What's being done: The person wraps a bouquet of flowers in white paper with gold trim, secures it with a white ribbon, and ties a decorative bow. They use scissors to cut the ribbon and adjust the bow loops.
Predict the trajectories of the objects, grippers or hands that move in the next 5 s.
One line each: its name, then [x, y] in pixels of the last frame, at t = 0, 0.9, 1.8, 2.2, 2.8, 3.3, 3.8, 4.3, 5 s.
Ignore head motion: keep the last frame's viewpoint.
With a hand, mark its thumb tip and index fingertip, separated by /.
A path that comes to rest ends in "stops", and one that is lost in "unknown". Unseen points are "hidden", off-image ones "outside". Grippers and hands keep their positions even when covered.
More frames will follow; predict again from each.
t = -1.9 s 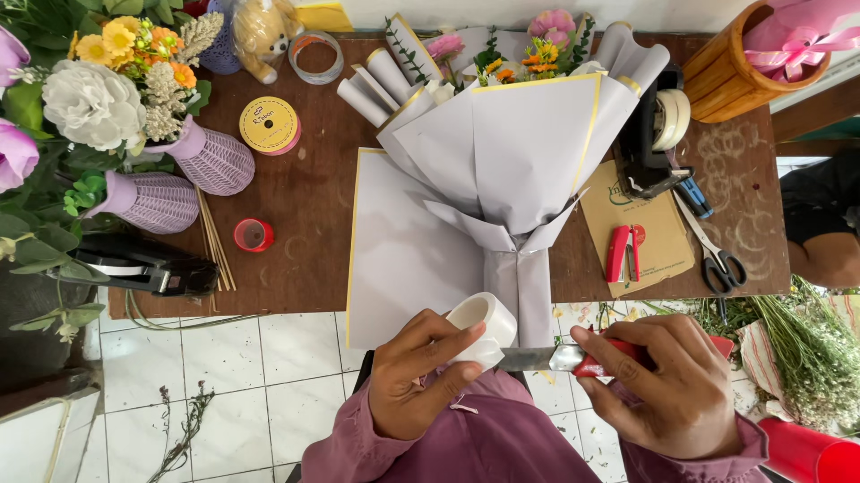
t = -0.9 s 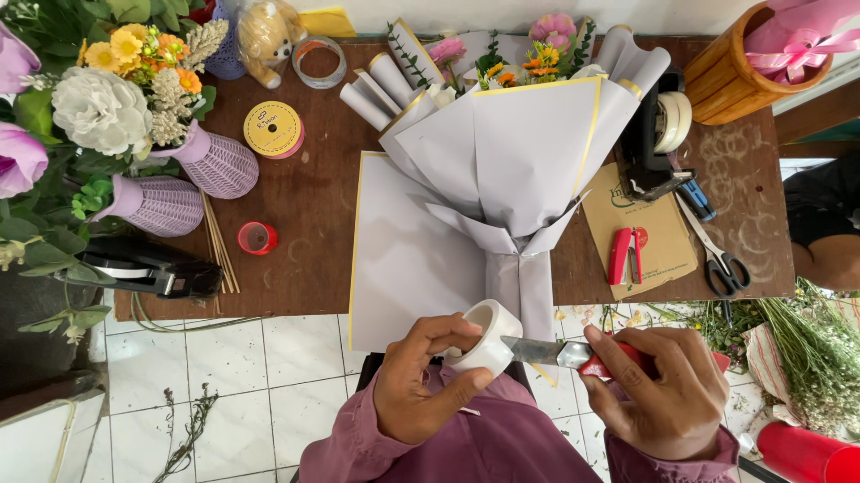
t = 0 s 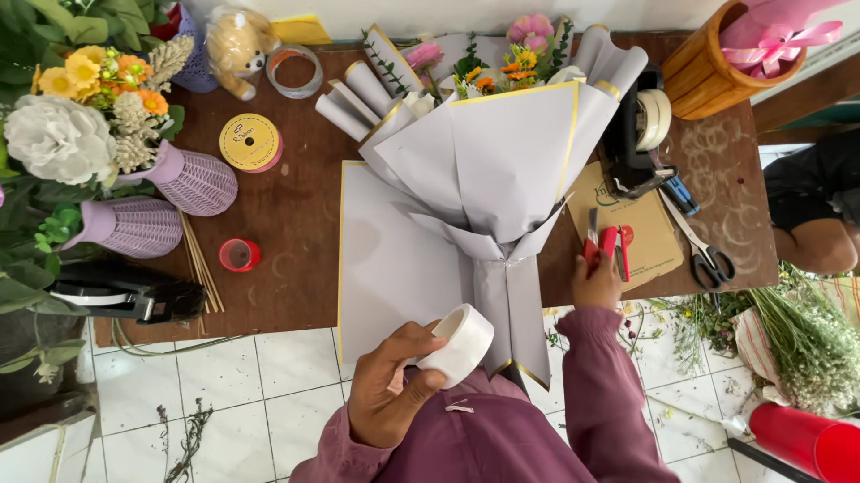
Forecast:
white satin ribbon roll: [457, 343] [446, 333] [417, 328] [413, 327] [449, 361] [437, 371] [411, 341] [415, 348] [430, 370]
left hand: [436, 377]/[440, 342] [444, 375]/[464, 372] [446, 353]/[441, 359] [427, 341]/[438, 353] [468, 386]/[452, 367] [454, 392]/[451, 359] [439, 365]/[448, 352] [441, 372]/[453, 361] [446, 386]/[448, 365]
right hand: [582, 256]/[595, 253] [484, 340]/[481, 327] [476, 324]/[486, 329] [480, 323]/[478, 321] [486, 318]/[504, 296] [470, 340]/[460, 332] [458, 329]/[460, 325] [462, 325]/[461, 324] [642, 269]/[638, 259]

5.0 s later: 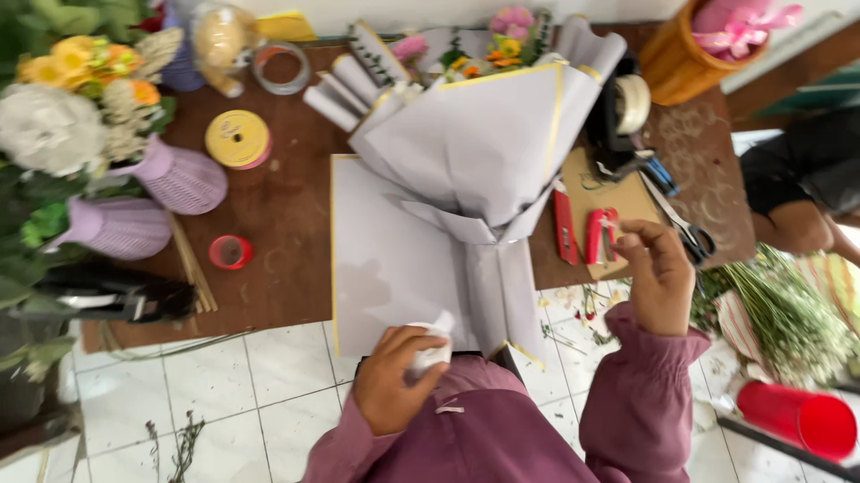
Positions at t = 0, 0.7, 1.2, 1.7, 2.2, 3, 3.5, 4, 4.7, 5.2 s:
white satin ribbon roll: [429, 349] [453, 336] [534, 333] [645, 297] [661, 267] [687, 290] [688, 290] [687, 290] [696, 301] [697, 305]
black-handled scissors: [683, 227] [683, 227] [683, 227] [687, 219] [827, 288] [772, 296] [758, 300] [745, 306] [755, 308] [751, 311]
left hand: [446, 363]/[446, 343] [466, 348]/[463, 329] [546, 352]/[545, 322] [661, 313]/[653, 283] [676, 281]/[665, 258] [708, 306]/[698, 283] [709, 304]/[702, 283] [706, 305]/[700, 284] [718, 314]/[710, 294] [720, 319]/[714, 297]
right hand: [628, 236]/[623, 228] [651, 267]/[660, 275] [640, 266]/[652, 280] [668, 252]/[680, 233] [790, 343]/[744, 314] [736, 353]/[708, 323] [727, 356]/[705, 326] [721, 358]/[705, 333] [732, 358]/[708, 330] [730, 357]/[710, 331]

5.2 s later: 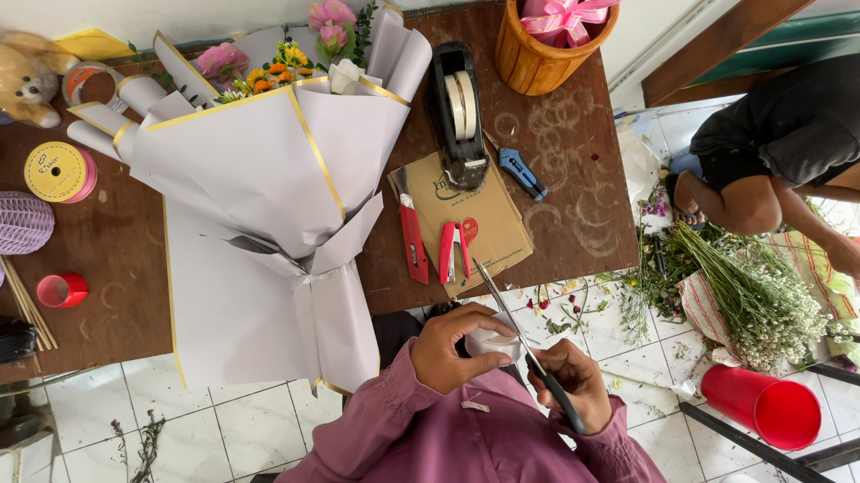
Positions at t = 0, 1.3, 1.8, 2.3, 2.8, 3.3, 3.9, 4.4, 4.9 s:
white satin ribbon roll: [492, 343] [359, 351] [428, 325] [451, 311] [274, 311] [234, 394] [291, 355] [309, 295] [353, 272]
black-handled scissors: [532, 356] [541, 253] stops
bouquet wrapped in white gold-trimmed paper: [265, 174] [265, 174] [265, 174] [265, 174] [265, 174] [265, 174] [265, 174] [257, 173] [243, 154]
length of white satin ribbon: hidden hidden [254, 354] [192, 362] [70, 360] [198, 351] [276, 406] [252, 278] [223, 304]
left hand: [512, 360]/[510, 335] [277, 359]/[281, 340] [129, 360]/[108, 344] outside outside [243, 393]/[264, 357] [289, 364]/[296, 371] [295, 295]/[292, 295] [304, 306]/[301, 277]
right hand: [540, 395]/[536, 362] [375, 360]/[375, 297] [426, 318]/[440, 298] [443, 322]/[454, 298] [271, 337]/[276, 300] [234, 414]/[239, 388] [281, 384]/[288, 335] [320, 301]/[383, 255] [373, 300]/[366, 263]

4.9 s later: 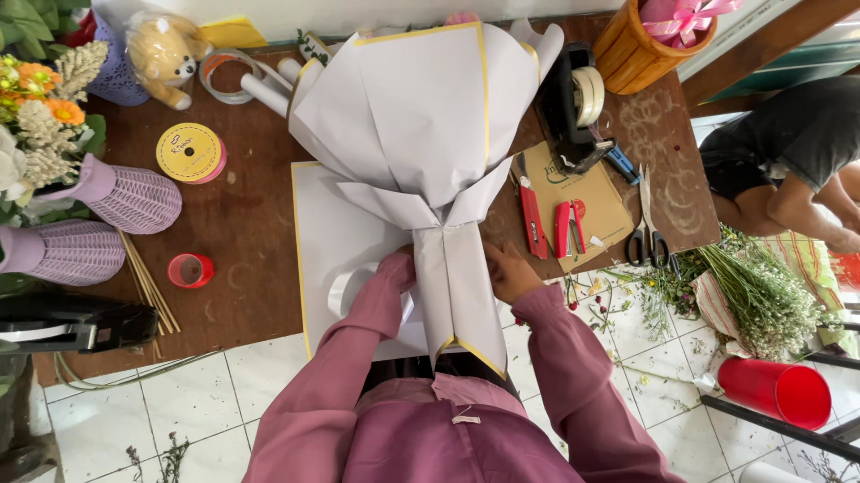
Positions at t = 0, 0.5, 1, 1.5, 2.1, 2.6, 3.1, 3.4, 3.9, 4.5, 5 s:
white satin ribbon roll: [460, 256] [503, 233] [519, 231] [534, 219] [570, 228] [588, 231] [538, 210] [537, 203] [518, 211] hidden [397, 253]
bouquet wrapped in white gold-trimmed paper: [423, 127] [410, 162] stops
length of white satin ribbon: [347, 284] [356, 252] [349, 249] [359, 264] [367, 248] [329, 255] [385, 229] [422, 235] [431, 239] [438, 241] [449, 242]
left hand: [431, 283]/[416, 259] [421, 265]/[417, 255] [385, 256]/[395, 253] [397, 255]/[399, 259] [310, 255]/[308, 210] [136, 227]/[195, 214] [344, 157]/[376, 152] [442, 209]/[450, 158] [457, 200]/[455, 203] [468, 201]/[472, 202] [476, 182]/[479, 131]
right hand: [484, 281]/[476, 245] [508, 243]/[508, 220] [520, 237]/[526, 217] [527, 225]/[542, 207] [566, 235]/[579, 206] [586, 227]/[598, 203] [555, 219]/[560, 187] [532, 211]/[542, 177] [480, 202]/[508, 159] [478, 165]/[506, 45] [449, 168]/[472, 6]

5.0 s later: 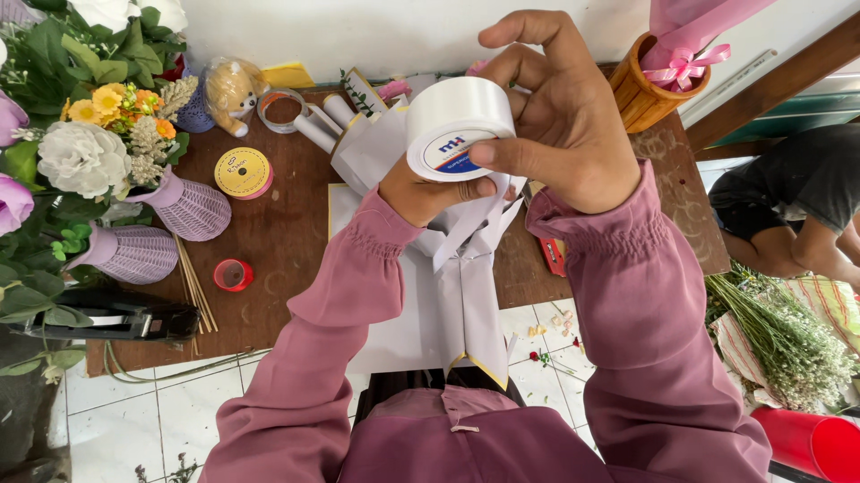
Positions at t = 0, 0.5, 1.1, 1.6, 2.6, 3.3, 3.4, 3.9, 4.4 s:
white satin ribbon roll: [460, 129] [524, 112] [643, 156] [565, 222] stops
black-handled scissors: [656, 254] [656, 254] [656, 254] [656, 254] [546, 352] [528, 314] [531, 315] [608, 271] hidden
length of white satin ribbon: [470, 231] [468, 221] [472, 266] [473, 280] [493, 269] [478, 278] [479, 278] [487, 262] [491, 249]
left hand: [493, 188]/[497, 146] [498, 174]/[505, 160] [495, 235]/[503, 218] [485, 279]/[478, 277] [492, 271]/[480, 271] [484, 282]/[478, 280] [484, 282]/[478, 280] [484, 266]/[478, 267] [497, 225]/[496, 225]
right hand: [474, 157]/[494, 41] [539, 125]/outside [618, 181]/[639, 149] [570, 220]/[580, 218] [562, 378]/[535, 372] [532, 329]/[531, 323] [532, 331]/[533, 325] [594, 286]/[611, 279] [521, 276]/[544, 171]

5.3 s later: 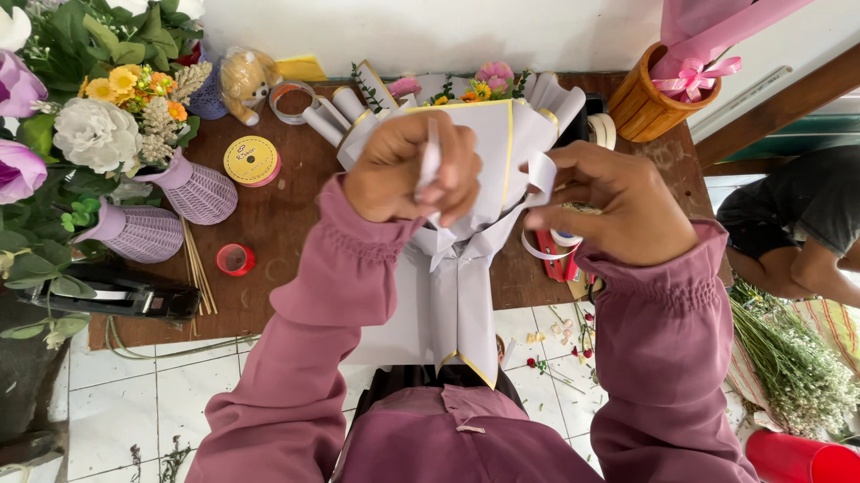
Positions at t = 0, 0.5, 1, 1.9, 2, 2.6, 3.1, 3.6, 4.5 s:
length of white satin ribbon: [441, 235] [501, 249] [501, 252] [497, 251] [496, 254] [494, 258] [489, 260] [524, 173] [538, 181]
left hand: [449, 170]/[446, 182] [291, 152]/[299, 185] [112, 94]/[109, 102] [169, 201]/[204, 207] [177, 224]/[201, 222] [161, 221]/[149, 204] [328, 104]/[324, 95] [545, 80]/[530, 51] [592, 163]/[537, 74]
right hand: [530, 227]/[529, 179] [658, 162]/[645, 161] [769, 189]/[778, 199] [763, 206]/[768, 201] [766, 213]/[770, 211] [790, 210]/[780, 207] [676, 164]/[709, 173] [545, 118]/[580, 132] [555, 94]/[599, 100]

